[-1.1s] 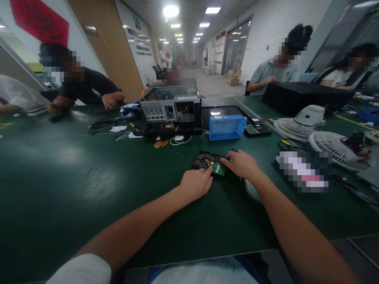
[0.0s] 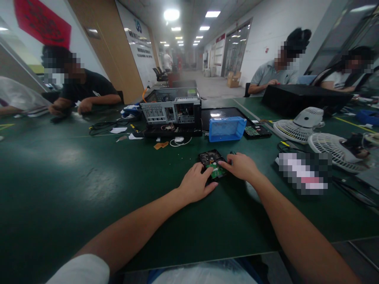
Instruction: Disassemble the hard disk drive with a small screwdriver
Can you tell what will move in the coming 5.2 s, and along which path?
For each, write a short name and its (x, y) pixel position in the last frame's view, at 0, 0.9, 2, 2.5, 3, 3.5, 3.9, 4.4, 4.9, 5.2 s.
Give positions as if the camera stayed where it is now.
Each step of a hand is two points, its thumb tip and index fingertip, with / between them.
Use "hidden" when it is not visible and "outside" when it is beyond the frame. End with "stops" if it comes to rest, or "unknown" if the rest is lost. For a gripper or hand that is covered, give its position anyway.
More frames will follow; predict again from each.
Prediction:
left hand: (216, 183)/(213, 169) (172, 160)/(169, 162) (180, 158)/(179, 158) (182, 157)/(182, 158) (179, 156)/(178, 157) (182, 156)/(181, 158) (183, 159)/(183, 160) (189, 160)/(189, 160) stops
right hand: (220, 161)/(229, 165) (227, 153)/(232, 159) stops

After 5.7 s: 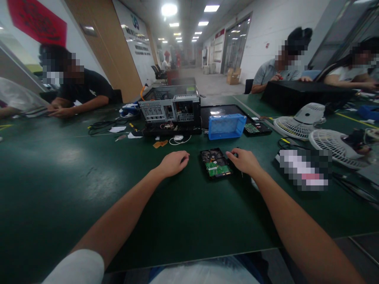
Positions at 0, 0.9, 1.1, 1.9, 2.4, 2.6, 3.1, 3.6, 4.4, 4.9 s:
left hand: (188, 160)/(188, 160) (190, 162)/(190, 162) (187, 161)/(188, 160) (178, 152)/(177, 153) (181, 154)/(181, 155) (182, 152)/(181, 154) (192, 158)/(191, 155) (209, 160)/(211, 160) (209, 162)/(213, 161) (210, 161)/(210, 162)

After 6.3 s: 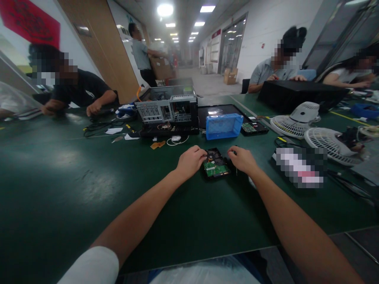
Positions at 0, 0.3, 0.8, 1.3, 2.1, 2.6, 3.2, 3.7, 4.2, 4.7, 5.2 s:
small screwdriver with dark green handle: (236, 160) (235, 152) (234, 143) (230, 144) (228, 143) (224, 145) stops
left hand: (205, 156)/(206, 155) (203, 158)/(204, 155) (213, 177)/(206, 159) (209, 177)/(211, 165) (209, 177)/(212, 165) (210, 177)/(212, 165) (210, 177)/(212, 165) (209, 177)/(210, 163) (210, 177)/(210, 164) stops
right hand: (231, 150)/(228, 152) (240, 143)/(236, 135) (231, 141)/(244, 129) (228, 145)/(237, 131) (225, 146)/(235, 132) (219, 148)/(230, 135) (218, 149)/(227, 136) (220, 148)/(226, 138) (222, 149)/(226, 138) (221, 150)/(224, 138) (219, 149)/(226, 140)

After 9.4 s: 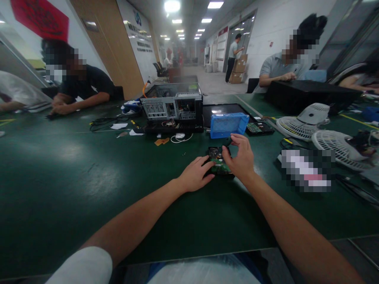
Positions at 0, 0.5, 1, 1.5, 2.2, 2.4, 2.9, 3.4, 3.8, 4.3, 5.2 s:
left hand: (213, 176)/(215, 164) (218, 182)/(223, 170) (219, 183)/(223, 171) (217, 181)/(221, 170) (216, 179)/(219, 170) (216, 179)/(219, 169) (215, 176)/(219, 170) (214, 175)/(219, 169) (214, 175)/(215, 168) (205, 166)/(209, 162) (227, 184)/(225, 165)

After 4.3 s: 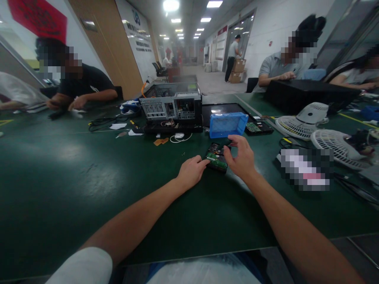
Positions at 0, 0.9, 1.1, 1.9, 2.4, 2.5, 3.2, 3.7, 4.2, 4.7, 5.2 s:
left hand: (205, 166)/(209, 161) (226, 184)/(225, 164) (226, 181)/(222, 166) (213, 172)/(209, 159) (211, 177)/(213, 163) (211, 176)/(213, 163) (211, 174)/(212, 160) (212, 174)/(212, 160) (212, 173)/(212, 159) (212, 173)/(212, 158) (208, 165)/(207, 154)
right hand: (227, 148)/(228, 137) (225, 147)/(228, 137) (224, 148)/(227, 139) (224, 149)/(224, 138) (228, 145)/(233, 136) (227, 145)/(232, 136) (229, 144)/(232, 134) stops

